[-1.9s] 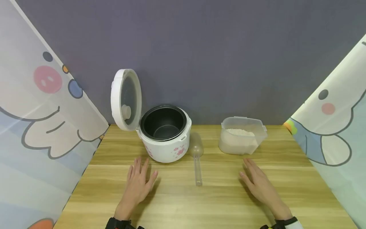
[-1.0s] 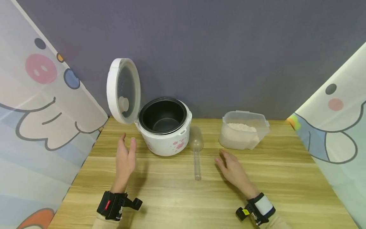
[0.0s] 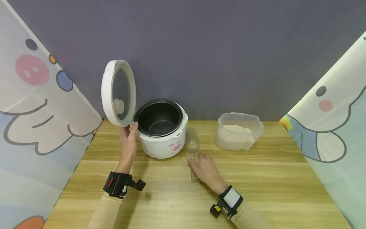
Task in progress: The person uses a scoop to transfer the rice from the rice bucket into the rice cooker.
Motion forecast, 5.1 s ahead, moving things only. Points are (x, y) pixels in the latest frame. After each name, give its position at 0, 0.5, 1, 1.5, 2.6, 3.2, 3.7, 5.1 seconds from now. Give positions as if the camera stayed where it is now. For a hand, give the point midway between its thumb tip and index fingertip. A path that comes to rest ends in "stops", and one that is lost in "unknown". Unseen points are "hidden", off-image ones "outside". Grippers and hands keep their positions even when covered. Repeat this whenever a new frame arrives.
clear plastic scoop: (193, 149) (193, 149) (193, 149) (197, 147) (209, 134) (231, 119) (244, 118) (259, 118)
right hand: (194, 159) (190, 161) (192, 159) (196, 158) (206, 150) (236, 132) (256, 129) (270, 116)

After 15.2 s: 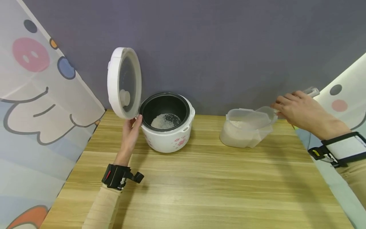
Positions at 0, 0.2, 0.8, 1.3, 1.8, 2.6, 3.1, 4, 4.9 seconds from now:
clear plastic scoop: (265, 116) (265, 117) (258, 120) (255, 122) (253, 123) (253, 123) (256, 122) (261, 120) (262, 117)
right hand: (278, 111) (279, 112) (267, 118) (263, 122) (261, 124) (263, 122) (266, 120) (275, 119) (277, 114)

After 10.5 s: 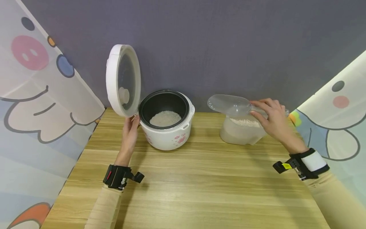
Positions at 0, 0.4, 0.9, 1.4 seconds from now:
clear plastic scoop: (240, 106) (260, 111) (265, 115) (267, 114)
right hand: (252, 108) (272, 112) (279, 114) (279, 110)

